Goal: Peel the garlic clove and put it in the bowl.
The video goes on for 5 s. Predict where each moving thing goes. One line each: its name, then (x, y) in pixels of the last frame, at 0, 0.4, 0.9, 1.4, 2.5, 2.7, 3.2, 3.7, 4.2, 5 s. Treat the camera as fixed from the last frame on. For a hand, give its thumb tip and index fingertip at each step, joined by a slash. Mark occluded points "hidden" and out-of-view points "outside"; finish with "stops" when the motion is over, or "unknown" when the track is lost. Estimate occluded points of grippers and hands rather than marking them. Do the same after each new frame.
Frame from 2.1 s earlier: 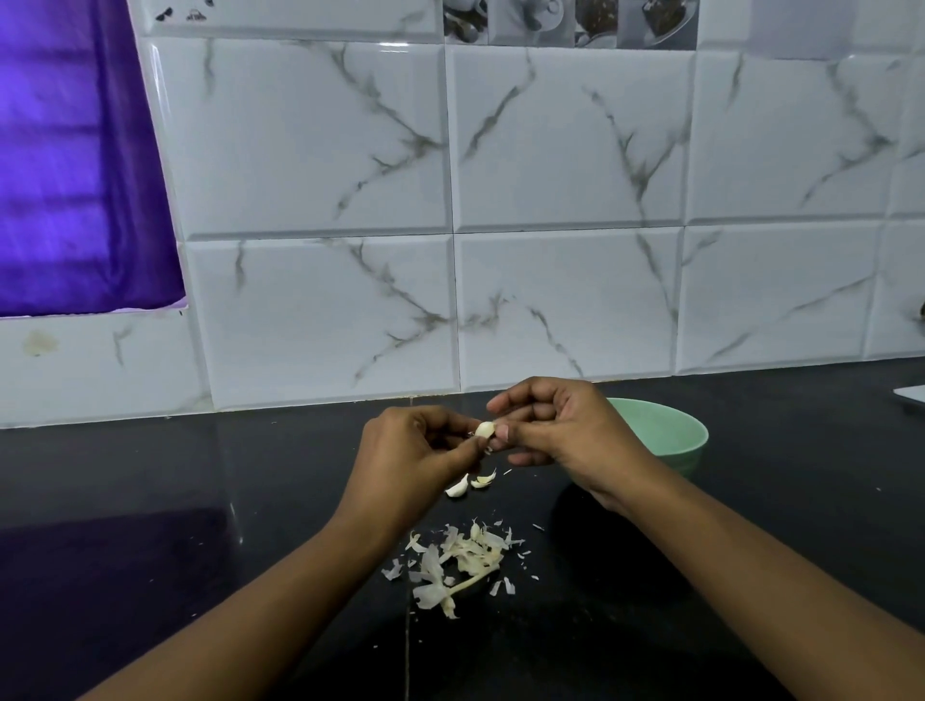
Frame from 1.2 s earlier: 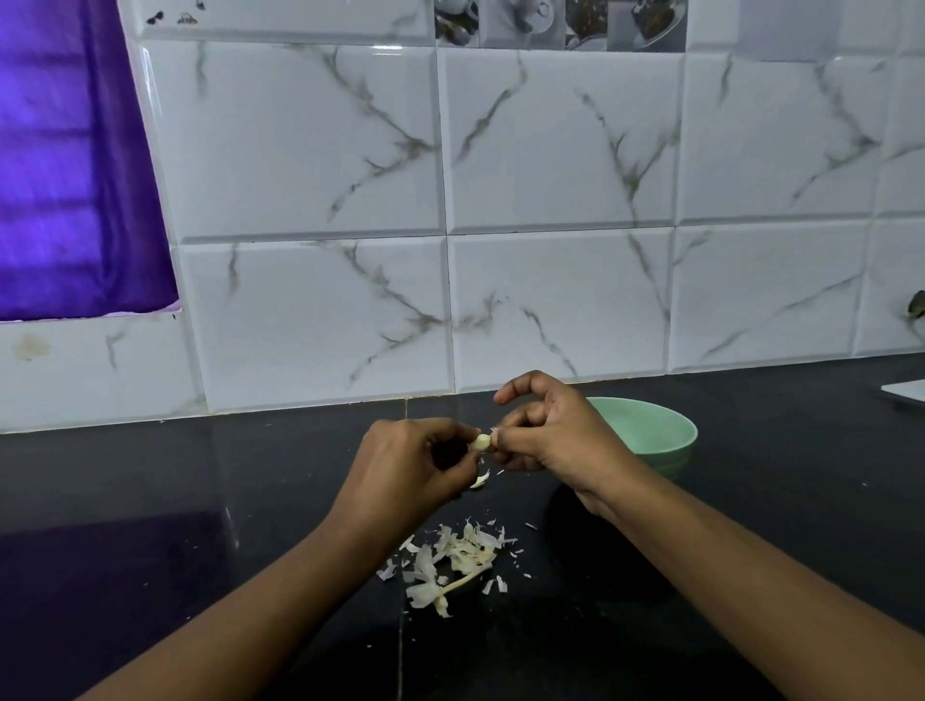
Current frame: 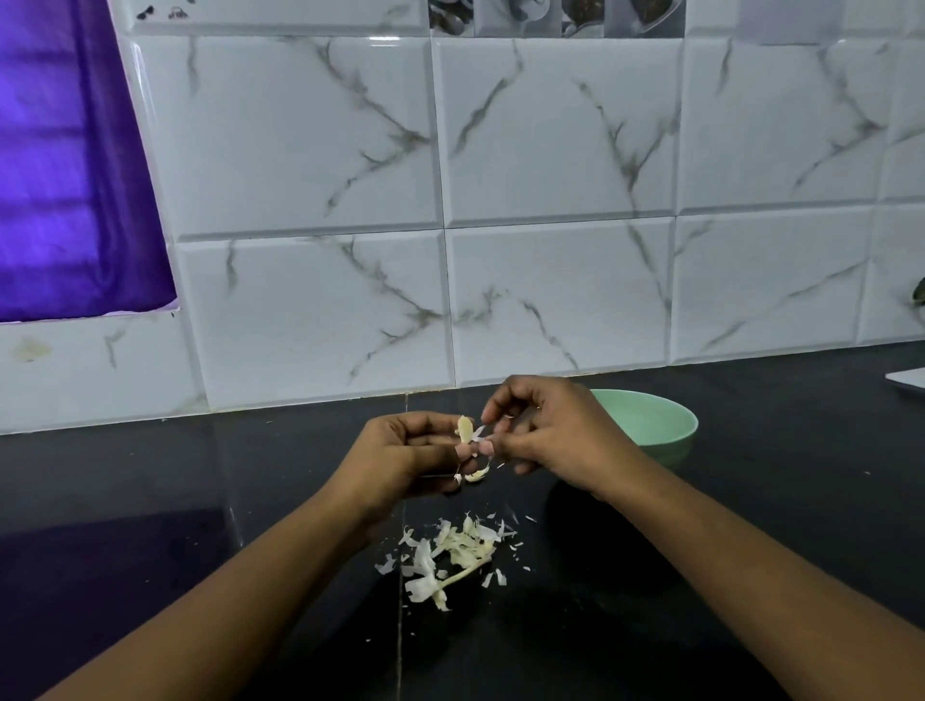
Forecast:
garlic clove: (465, 429) (471, 427) (456, 424) (476, 442) (481, 459) (470, 439) (465, 435) (463, 435) (475, 438) (466, 446)
left hand: (474, 455)/(476, 434) (478, 450)/(474, 428) (460, 430)/(469, 428) (479, 450)/(490, 454) (478, 466)/(486, 473) (471, 443)/(477, 448) (465, 438)/(472, 441) (463, 442)/(472, 438) (471, 442)/(477, 450) (466, 440)/(469, 457)
right hand: (474, 445)/(483, 428) (476, 434)/(481, 439) (492, 488)/(473, 480) (480, 459)/(473, 427) (484, 461)/(492, 458) (488, 468)/(493, 464) (499, 465)/(476, 469) (516, 462)/(480, 478) (480, 421)/(485, 423) (467, 440)/(459, 438)

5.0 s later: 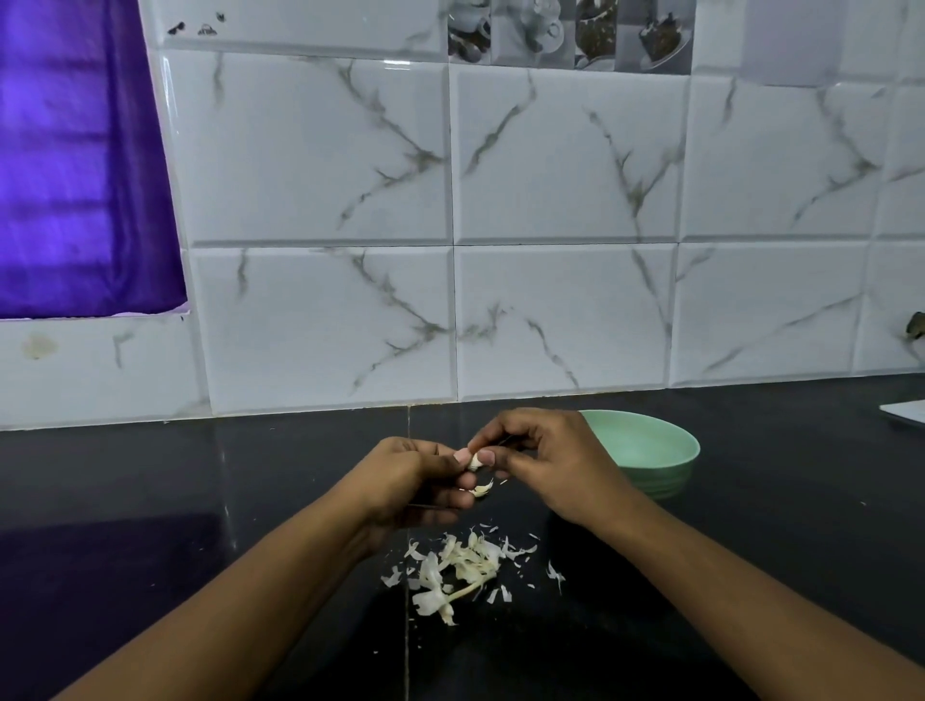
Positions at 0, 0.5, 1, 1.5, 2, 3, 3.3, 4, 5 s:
garlic clove: (476, 461) (485, 447) (485, 450) (480, 443) (484, 441) (489, 444) (467, 423) (474, 431) (482, 455)
left hand: (475, 456)/(478, 473) (475, 438)/(473, 459) (481, 448)/(479, 456) (480, 458)/(487, 443) (488, 453)/(487, 440) (499, 459)/(501, 427) (474, 433)/(473, 414) (474, 440)/(483, 417) (484, 465)/(497, 451)
right hand: (476, 456)/(469, 453) (494, 445)/(484, 430) (490, 452)/(481, 435) (482, 455)/(481, 414) (487, 440)/(489, 401) (485, 441)/(493, 425) (510, 413)/(492, 426) (478, 445)/(467, 415) (494, 467)/(500, 455)

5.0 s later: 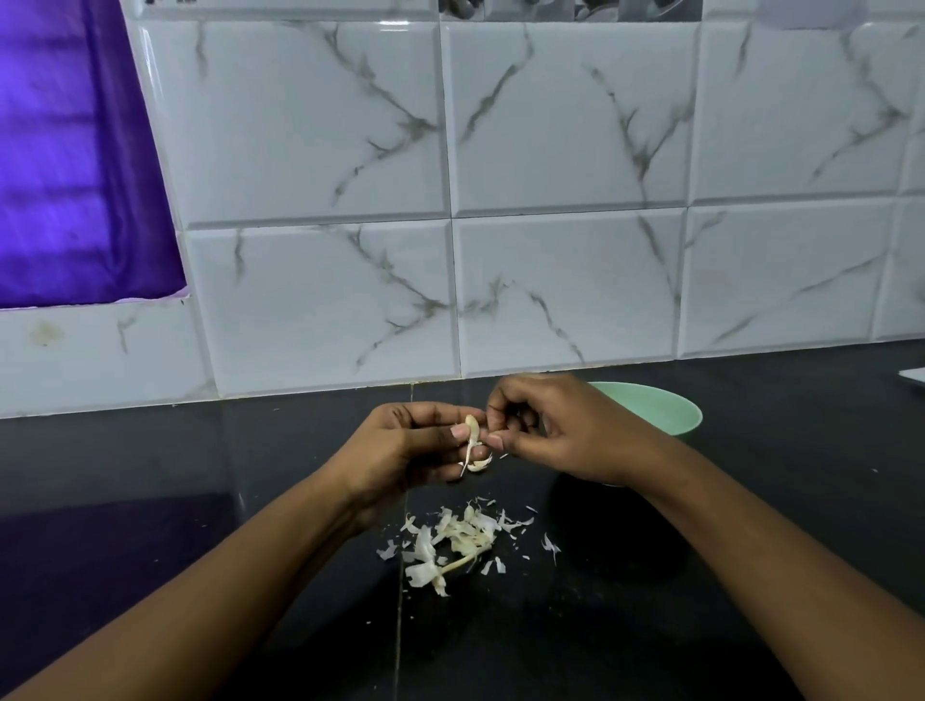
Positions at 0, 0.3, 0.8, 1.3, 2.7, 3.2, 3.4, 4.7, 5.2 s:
garlic clove: (473, 429) (471, 430) (472, 424) (477, 428) (465, 411) (466, 414) (466, 412) (463, 415) (438, 395)
left hand: (474, 438)/(489, 424) (473, 437)/(486, 428) (470, 436)/(483, 424) (478, 439)/(493, 427) (468, 421)/(473, 397) (461, 417)/(469, 418) (456, 412)/(466, 420) (452, 412)/(469, 405) (428, 398)/(437, 384)
right hand: (486, 441)/(491, 429) (473, 434)/(479, 404) (473, 430)/(474, 392) (479, 423)/(472, 393) (468, 416)/(468, 424) (467, 415)/(472, 426) (471, 407)/(474, 407) (471, 411)/(477, 423) (482, 411)/(486, 427)

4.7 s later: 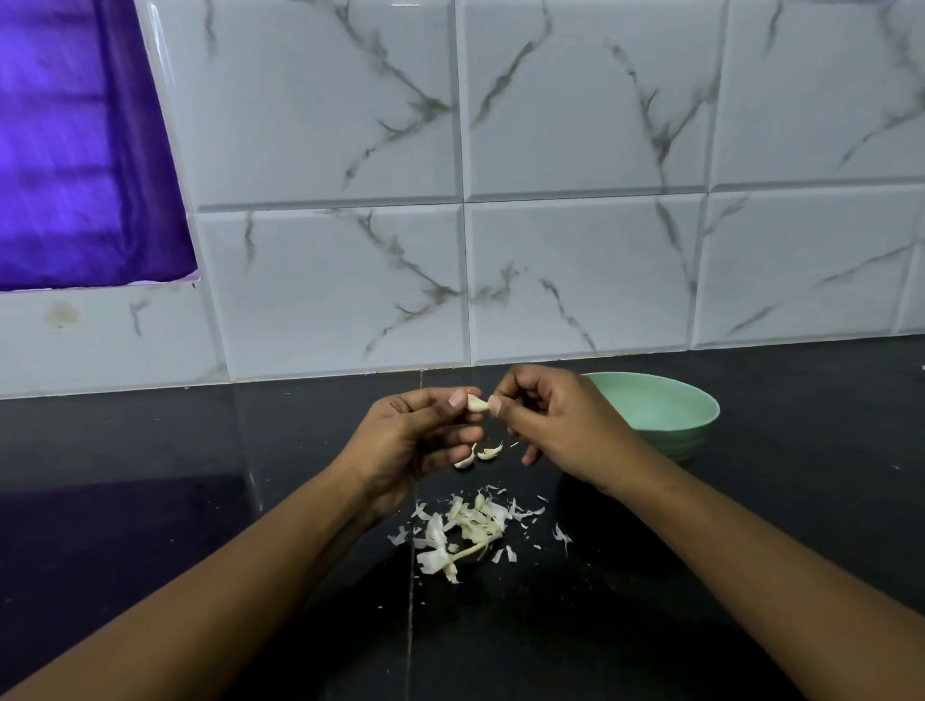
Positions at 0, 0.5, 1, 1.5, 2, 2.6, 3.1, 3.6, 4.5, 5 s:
garlic clove: (477, 403) (451, 383) (465, 411) (466, 413) (477, 404) (481, 418) (482, 424) (482, 419) stops
left hand: (466, 401)/(482, 394) (441, 386)/(451, 372) (455, 407)/(460, 398) (458, 409)/(465, 399) (477, 407)/(467, 402) (490, 430)/(477, 372) (490, 437)/(483, 396) (481, 430)/(470, 410) (483, 425)/(486, 428) (474, 412)/(479, 417)
right hand: (485, 399)/(490, 412) (496, 400)/(500, 416) (471, 466)/(511, 461) (487, 430)/(485, 438) (477, 424)/(481, 411) (487, 433)/(482, 423) (488, 437)/(483, 429) (485, 434)/(482, 425) (489, 423)/(494, 417) (480, 426)/(489, 424)

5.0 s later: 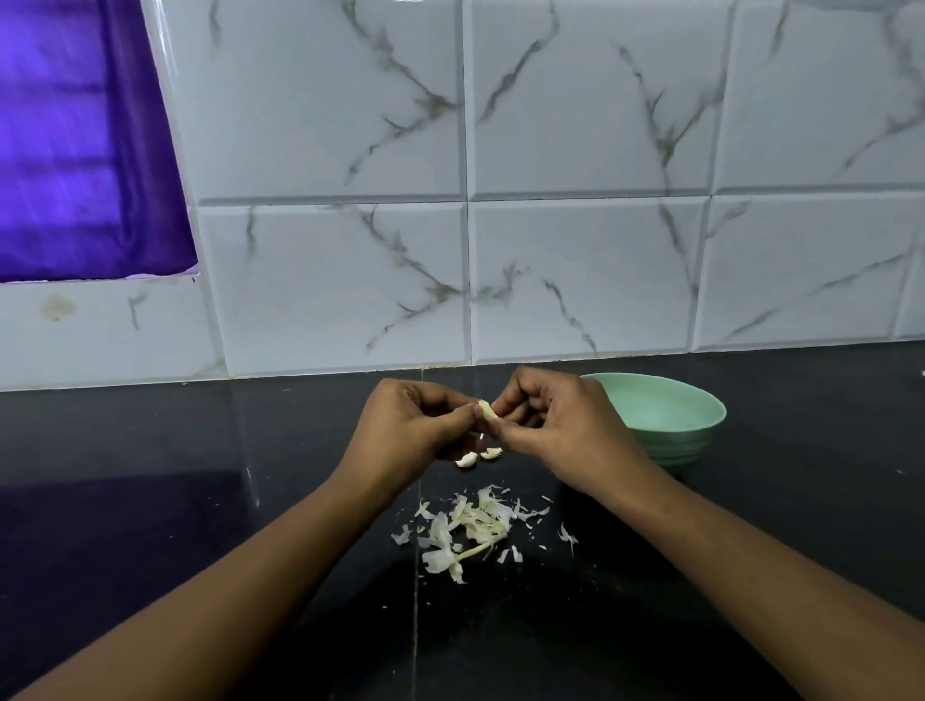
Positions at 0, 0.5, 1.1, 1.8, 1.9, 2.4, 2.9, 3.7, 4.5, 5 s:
right hand: (486, 425)/(496, 422) (479, 433)/(493, 421) (484, 433)/(493, 421) (471, 432)/(496, 417) (471, 432)/(496, 416) (476, 426)/(491, 417) (486, 418)/(491, 404) (482, 428)/(492, 414) (487, 424)/(490, 409) (490, 412)/(487, 404)

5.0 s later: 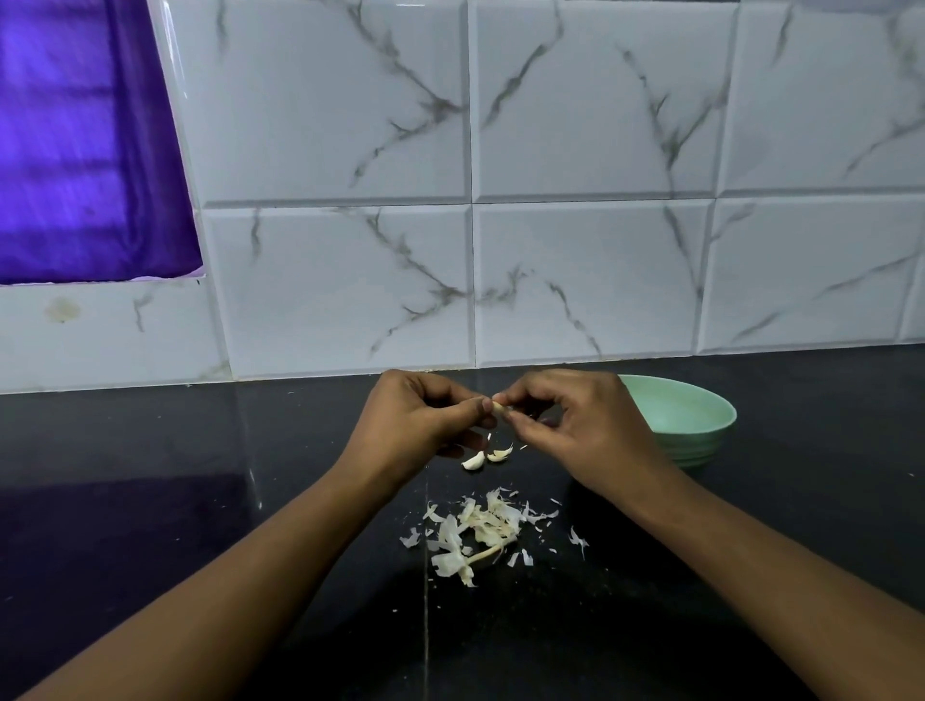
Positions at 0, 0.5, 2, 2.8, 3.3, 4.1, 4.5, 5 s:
garlic clove: (497, 408) (499, 404) (498, 403) (497, 448) (506, 467) (503, 418) stops
left hand: (490, 402)/(495, 412) (486, 397)/(491, 408) (488, 399)/(493, 393) (506, 458)/(523, 416) (517, 481)/(536, 434) (502, 422)/(504, 429) (495, 422)/(498, 433) (481, 417)/(489, 430)
right hand: (499, 414)/(496, 407) (501, 413)/(501, 407) (496, 412)/(496, 405) (499, 454)/(490, 450) (507, 472)/(499, 474) (499, 437)/(507, 418) (493, 437)/(508, 419) (498, 427)/(500, 410)

